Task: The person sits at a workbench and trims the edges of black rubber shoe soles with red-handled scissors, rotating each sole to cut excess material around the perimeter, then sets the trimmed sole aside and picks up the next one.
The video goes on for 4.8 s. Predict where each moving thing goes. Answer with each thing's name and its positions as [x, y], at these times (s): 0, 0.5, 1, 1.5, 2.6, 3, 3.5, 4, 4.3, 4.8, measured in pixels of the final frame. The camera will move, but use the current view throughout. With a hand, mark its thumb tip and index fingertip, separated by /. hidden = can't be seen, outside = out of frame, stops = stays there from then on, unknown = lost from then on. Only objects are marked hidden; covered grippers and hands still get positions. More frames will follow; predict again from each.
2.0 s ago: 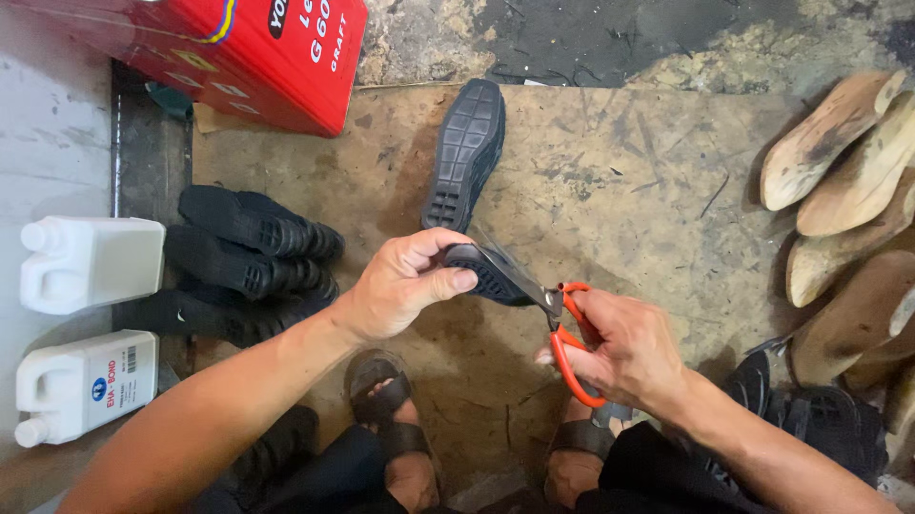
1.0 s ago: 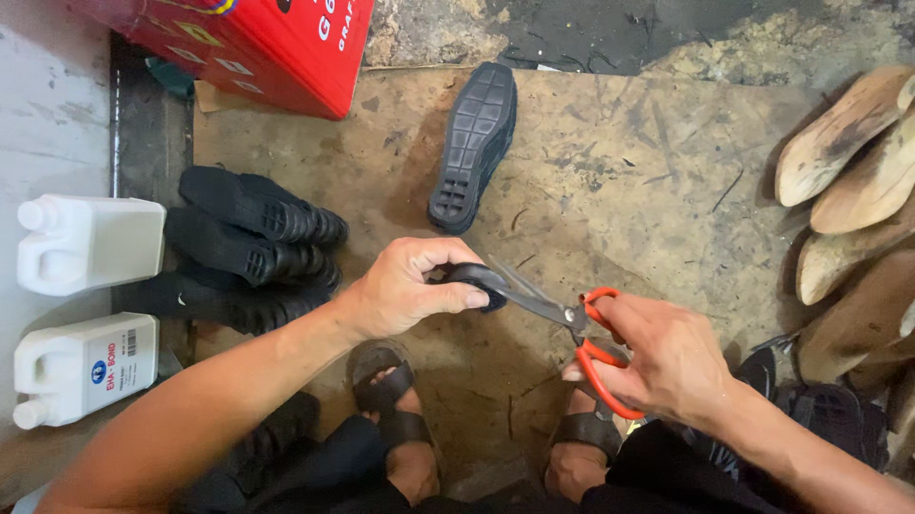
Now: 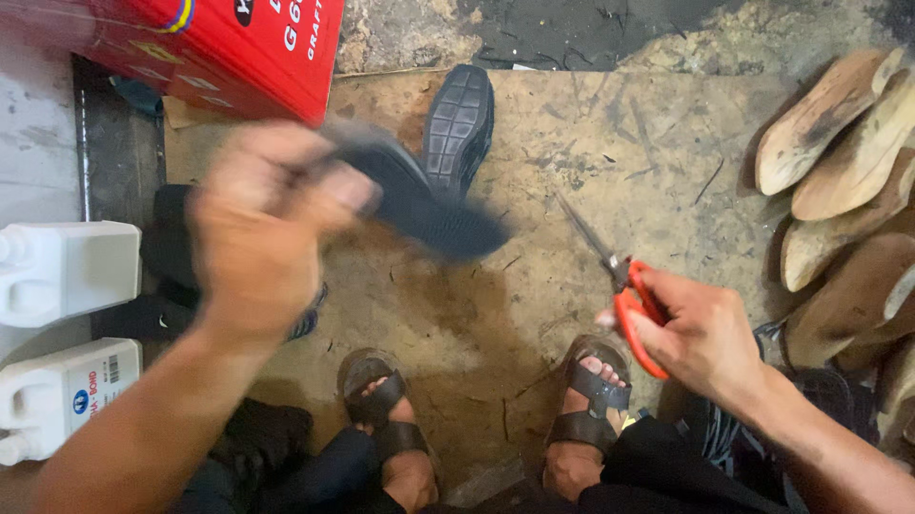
red-handled scissors: [618, 271] [580, 286] [580, 281] [564, 303] [545, 299] [538, 297] [530, 294] [532, 299] [550, 297] [529, 278]
black rubber shoe sole: [407, 197] [461, 209] [455, 188] [415, 175] [408, 202] [403, 207] [411, 223] [436, 235] [451, 225] [443, 226]
left hand: [371, 192]/[362, 169] [465, 261]/[465, 218] [498, 255]/[500, 226] [464, 272]/[475, 241] [440, 253]/[457, 236] [443, 258]/[456, 240] [450, 267]/[469, 252] [465, 284]/[487, 272] [474, 273]/[487, 264] [446, 244]/[457, 224]
right hand: [612, 313]/[642, 308] [568, 330]/[585, 287] [552, 343]/[590, 282] [562, 359]/[608, 331] [542, 351]/[567, 319] [535, 349]/[560, 321] [524, 350]/[538, 307] [532, 339]/[551, 324] [530, 339]/[537, 324] [517, 337]/[547, 295]

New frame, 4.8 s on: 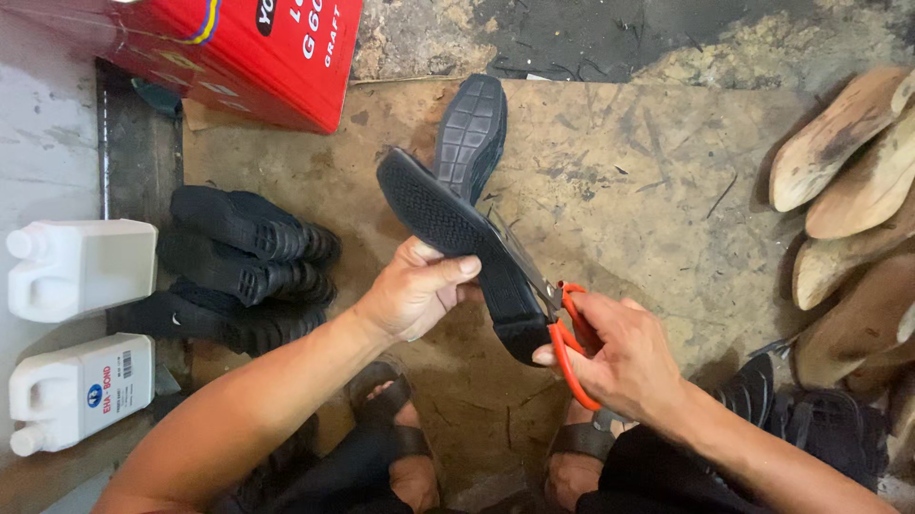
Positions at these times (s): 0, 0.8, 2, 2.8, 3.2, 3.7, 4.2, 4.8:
red-handled scissors: [552, 300] [561, 296] [546, 285] [553, 281] [565, 285] [606, 209] [596, 236] [591, 256]
black rubber shoe sole: [469, 246] [475, 260] [474, 259] [486, 259] [486, 255] [464, 189] [499, 215] [462, 232]
left hand: [470, 264]/[482, 244] [473, 281]/[486, 262] [463, 263]/[479, 244] [478, 265]/[497, 255] [477, 261]/[497, 241] [449, 198]/[469, 173] [487, 224]/[508, 199] [448, 241]/[468, 224]
right hand: [539, 359]/[569, 318] [545, 349]/[583, 324] [533, 339]/[577, 315] [538, 335]/[586, 316] [556, 333]/[589, 320] [586, 265]/[612, 225] [583, 287]/[619, 262] [585, 309]/[622, 288]

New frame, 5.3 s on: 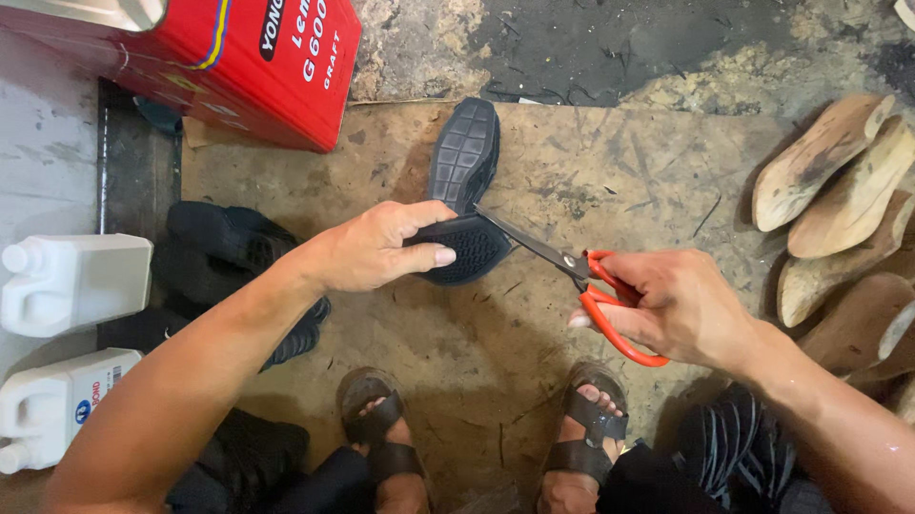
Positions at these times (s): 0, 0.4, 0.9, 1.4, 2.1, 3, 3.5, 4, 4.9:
red-handled scissors: [576, 267] [563, 269] [563, 285] [557, 282] [574, 198] [556, 271] [576, 292] [528, 288] [522, 301]
black rubber shoe sole: [460, 248] [456, 257] [443, 266] [443, 262] [490, 244] [420, 178] [416, 201] [399, 210] [431, 245]
left hand: [448, 260]/[465, 241] [439, 264]/[460, 243] [431, 276]/[446, 258] [432, 273]/[478, 196] [483, 294]/[516, 297] [441, 234]/[449, 187] [412, 229]/[429, 200] [409, 247]/[411, 207] [429, 250]/[434, 223]
right hand: [581, 322]/[618, 294] [567, 323]/[601, 289] [581, 328]/[599, 286] [578, 323]/[576, 281] [537, 276]/[546, 254] [545, 328]/[578, 284] [568, 336]/[596, 323] [525, 338]/[550, 307] [516, 348]/[543, 325]

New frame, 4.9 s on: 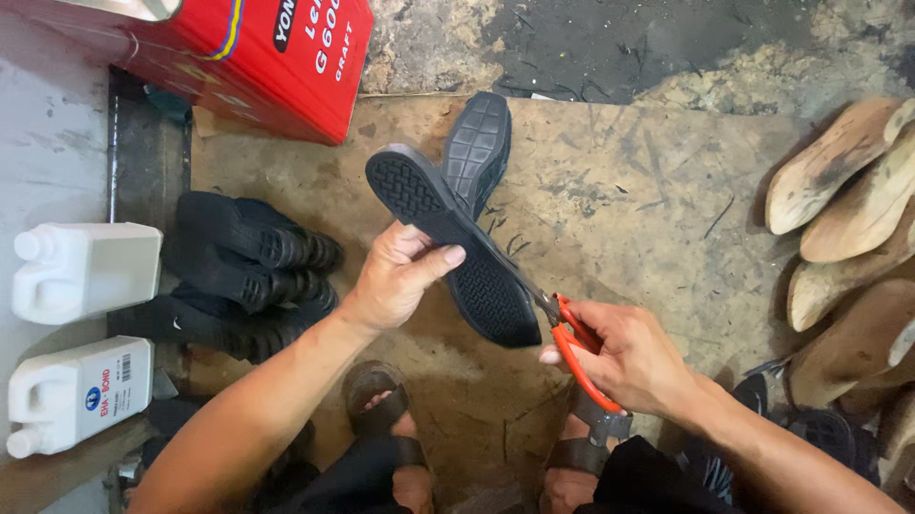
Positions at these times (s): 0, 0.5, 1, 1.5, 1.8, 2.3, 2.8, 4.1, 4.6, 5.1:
red-handled scissors: [550, 308] [541, 305] [539, 300] [539, 307] [541, 309] [546, 300] [552, 301] [580, 281] [584, 265] [557, 288]
black rubber shoe sole: [460, 250] [461, 254] [476, 257] [480, 279] [483, 283] [501, 301] [513, 320] [386, 175] stops
black rubber shoe sole: [473, 157] [473, 157] [473, 157] [473, 157] [473, 157] [473, 157] [473, 157] [473, 157] [470, 161] [477, 198]
left hand: [457, 255]/[464, 228] [454, 242]/[462, 218] [456, 244]/[472, 227] [465, 253]/[473, 232] [466, 255]/[476, 237] [490, 271]/[501, 256] [504, 288]/[518, 272] [372, 190]/[402, 175] [473, 239]/[442, 194] [464, 283]/[488, 265]
right hand: [545, 357]/[570, 333] [535, 348]/[556, 333] [534, 343]/[537, 303] [538, 338]/[540, 312] [540, 339]/[546, 322] [541, 330]/[549, 304] [548, 330]/[559, 306] [549, 295]/[573, 296] [535, 221]/[553, 272] [524, 300]/[535, 299]

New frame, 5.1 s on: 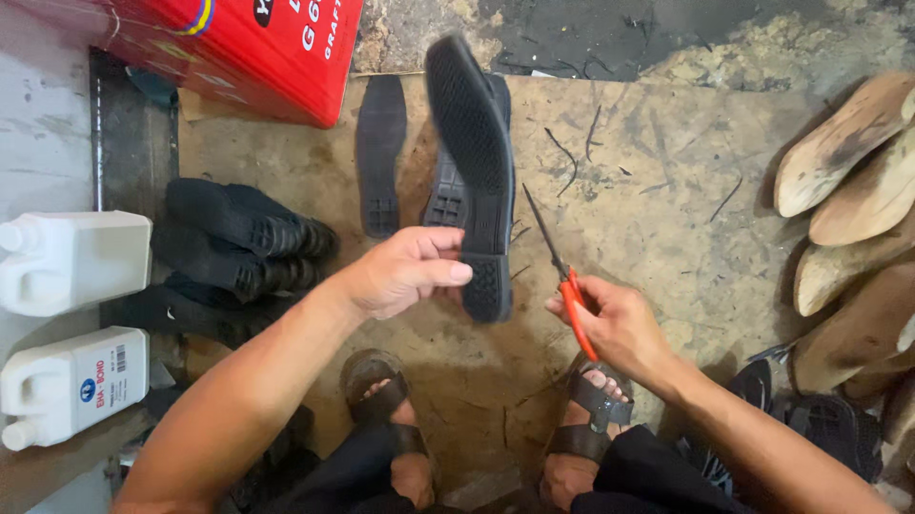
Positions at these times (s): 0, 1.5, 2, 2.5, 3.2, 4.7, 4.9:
red-handled scissors: [563, 274] [564, 338] [573, 328] [560, 309] [549, 309] [561, 298] [560, 306]
black rubber shoe sole: [478, 178] [433, 245] [529, 280] [447, 225] [413, 220] [449, 236] [436, 225]
left hand: [465, 270]/[490, 250] [453, 301]/[465, 271] [490, 317]/[499, 249] [468, 271]/[466, 221] [466, 263]/[456, 227] [485, 284]/[498, 242] [456, 242]/[463, 206]
right hand: [528, 287]/[540, 286] [560, 393]/[593, 356] [548, 357]/[554, 335] [547, 351]/[556, 316] [539, 359]/[567, 338] [548, 348]/[544, 322] [543, 344]/[558, 324]

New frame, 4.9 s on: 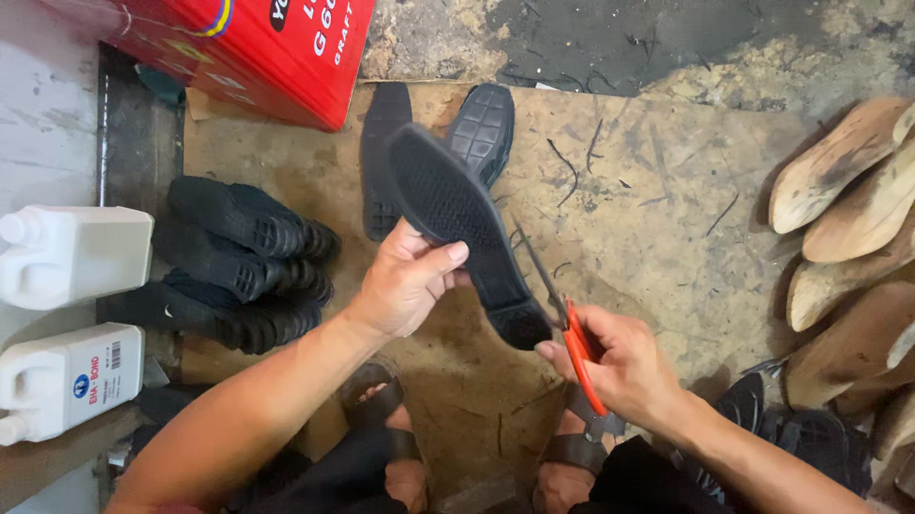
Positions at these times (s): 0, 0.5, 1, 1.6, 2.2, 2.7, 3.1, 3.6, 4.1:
red-handled scissors: [563, 316] [553, 297] [552, 290] [552, 301] [550, 306] [575, 324] [562, 324] [567, 328] [569, 327]
black rubber shoe sole: [467, 231] [474, 258] [480, 267] [481, 265] [480, 279] [461, 278] [466, 292] [467, 296] [470, 299]
left hand: [465, 250]/[473, 214] [478, 275]/[488, 246] [477, 270]/[494, 244] [466, 267]/[481, 232] [472, 281]/[488, 248] [447, 289]/[465, 263] [449, 304]/[471, 279] [450, 307]/[474, 282] [452, 306]/[476, 285]
right hand: [546, 354]/[561, 334] [536, 349]/[572, 320] [538, 345]/[574, 314] [537, 353]/[580, 333] [536, 354]/[578, 339] [566, 372]/[587, 348] [555, 384]/[581, 339] [564, 389]/[598, 351] [563, 386]/[600, 356]

